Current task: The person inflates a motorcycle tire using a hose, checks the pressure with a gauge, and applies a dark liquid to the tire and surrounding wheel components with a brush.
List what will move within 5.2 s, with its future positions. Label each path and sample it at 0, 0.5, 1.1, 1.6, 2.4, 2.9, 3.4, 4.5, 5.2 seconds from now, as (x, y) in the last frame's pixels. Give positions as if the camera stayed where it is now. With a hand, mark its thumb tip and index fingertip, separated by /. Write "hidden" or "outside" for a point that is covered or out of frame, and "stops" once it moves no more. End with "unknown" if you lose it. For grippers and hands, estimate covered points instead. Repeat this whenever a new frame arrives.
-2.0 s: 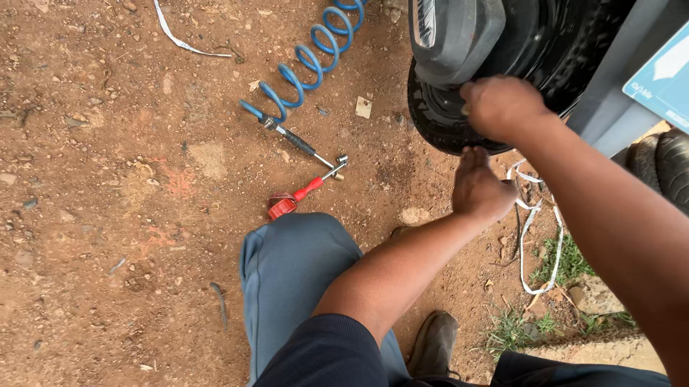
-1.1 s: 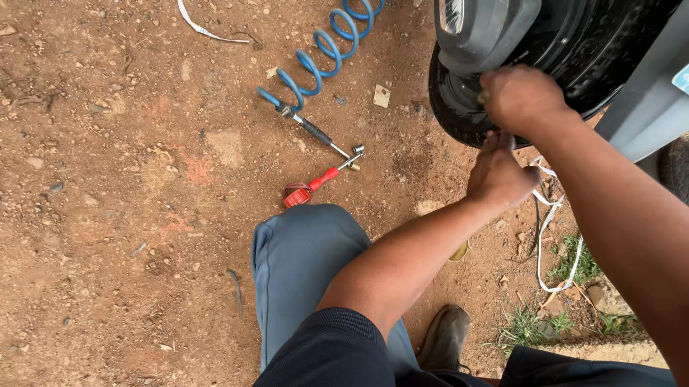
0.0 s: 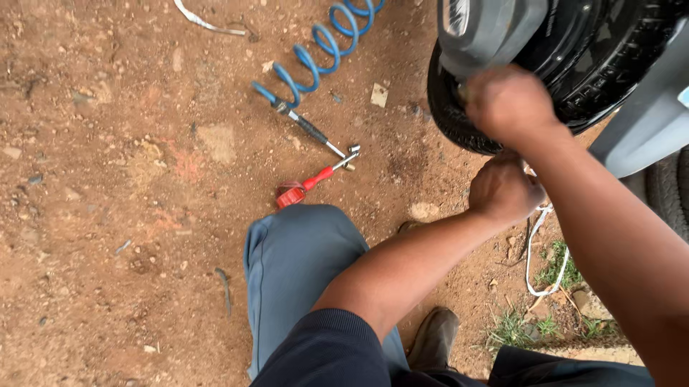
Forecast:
black scooter wheel with tire: (533, 56) (545, 59) (554, 61) (574, 67) (566, 62) (570, 65) (573, 65) (573, 78) (554, 101)
small yellowish sponge brush: (465, 95) (520, 116) (452, 248) (446, 250) stops
left hand: (537, 177)/(521, 162) (477, 180)/(464, 176) (475, 162)/(464, 132) (470, 119)/(469, 107) (448, 86)/(447, 83) (454, 88)/(454, 89) (458, 91)/(457, 93) (455, 98)/(457, 101) (447, 102)/(449, 106)
right hand: (474, 99)/(480, 92) (511, 126)/(522, 122) (473, 242)/(477, 239) (576, 125)/(605, 137) (568, 126)/(608, 131) (563, 126)/(604, 126) (486, 152)/(520, 143) (521, 147)/(586, 149) (553, 144)/(618, 144)

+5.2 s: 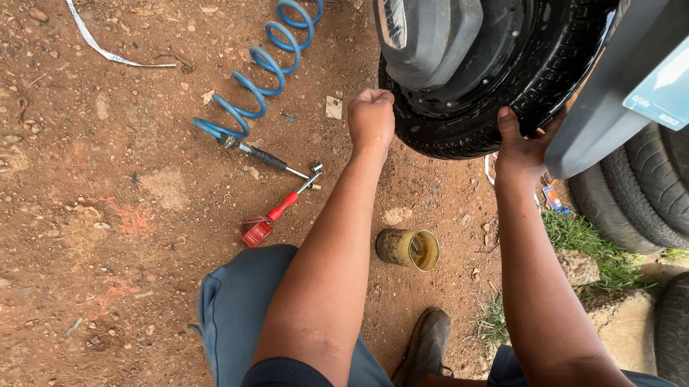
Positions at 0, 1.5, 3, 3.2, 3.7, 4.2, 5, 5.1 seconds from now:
black scooter wheel with tire: (484, 75) (459, 80) (432, 114) (439, 115) (406, 87) (453, 113) (437, 106) (444, 112)
left hand: (389, 93)/(392, 96) (393, 95)/(396, 97) (418, 96)/(428, 82) (426, 98)/(432, 82) (382, 114)/(386, 97) (449, 115)/(450, 94) (424, 132)/(415, 129) (435, 128)/(428, 122)
right hand: (500, 112)/(562, 98) (444, 139)/(490, 121) (462, 213)/(457, 192) (463, 218)/(455, 197) (454, 209)/(445, 188) (455, 211)/(445, 189) (446, 207)/(438, 185) (445, 207)/(436, 185)

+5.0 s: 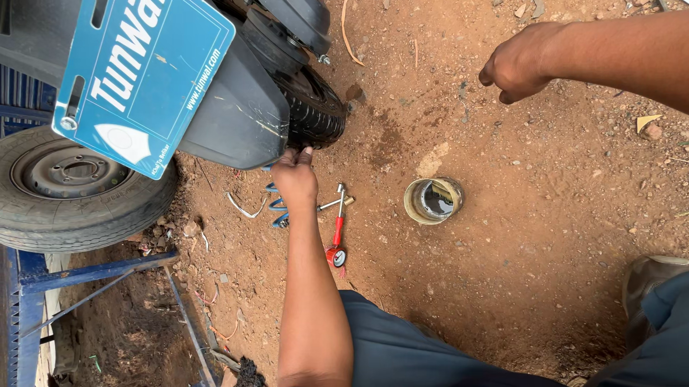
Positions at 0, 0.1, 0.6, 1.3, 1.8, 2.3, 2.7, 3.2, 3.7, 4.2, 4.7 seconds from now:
left hand: (309, 146)/(306, 150) (299, 147)/(295, 147) (321, 148)/(308, 148) (280, 147)/(266, 141) (323, 141)/(297, 137) (308, 142)/(299, 139) (290, 144)/(278, 135) (315, 141)/(300, 137) (281, 142)/(272, 135) (322, 146)/(306, 139) (266, 139)/(262, 136)
right hand: (505, 101)/(486, 77) (506, 102)/(486, 79) (504, 101)/(484, 79) (509, 105)/(488, 85) (508, 107)/(492, 82) (503, 105)/(486, 83) (512, 99)/(502, 76) (511, 99)/(507, 77) (517, 99)/(523, 84) (521, 101)/(514, 82) (522, 93)/(515, 79)

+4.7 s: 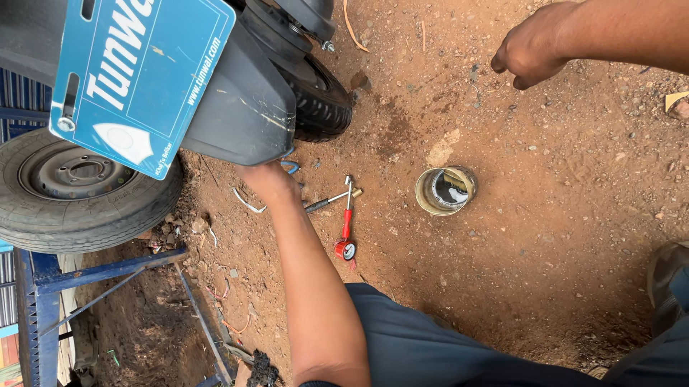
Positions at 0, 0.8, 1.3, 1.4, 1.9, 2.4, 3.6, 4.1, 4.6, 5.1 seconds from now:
black scooter wheel with tire: (318, 99) (318, 98) (311, 87) (307, 82) (289, 73) (284, 64) (275, 67) (275, 66) (293, 70) (299, 77)
left hand: (267, 132)/(264, 129) (319, 134)/(292, 134) (328, 138)/(293, 128) (330, 139)/(297, 125) (291, 136)/(254, 131) (314, 140)/(275, 129) (291, 147)/(271, 141) (316, 150)/(303, 145) (304, 142)/(268, 136) (305, 141)/(276, 135)
right hand: (536, 71)/(529, 56) (536, 74)/(527, 56) (524, 86)/(507, 65) (516, 91)/(494, 68) (526, 90)/(506, 69) (521, 89)/(502, 69) (521, 87)/(501, 67) (518, 89)/(498, 66) (456, 98)/(427, 89) (373, 107)/(368, 108)

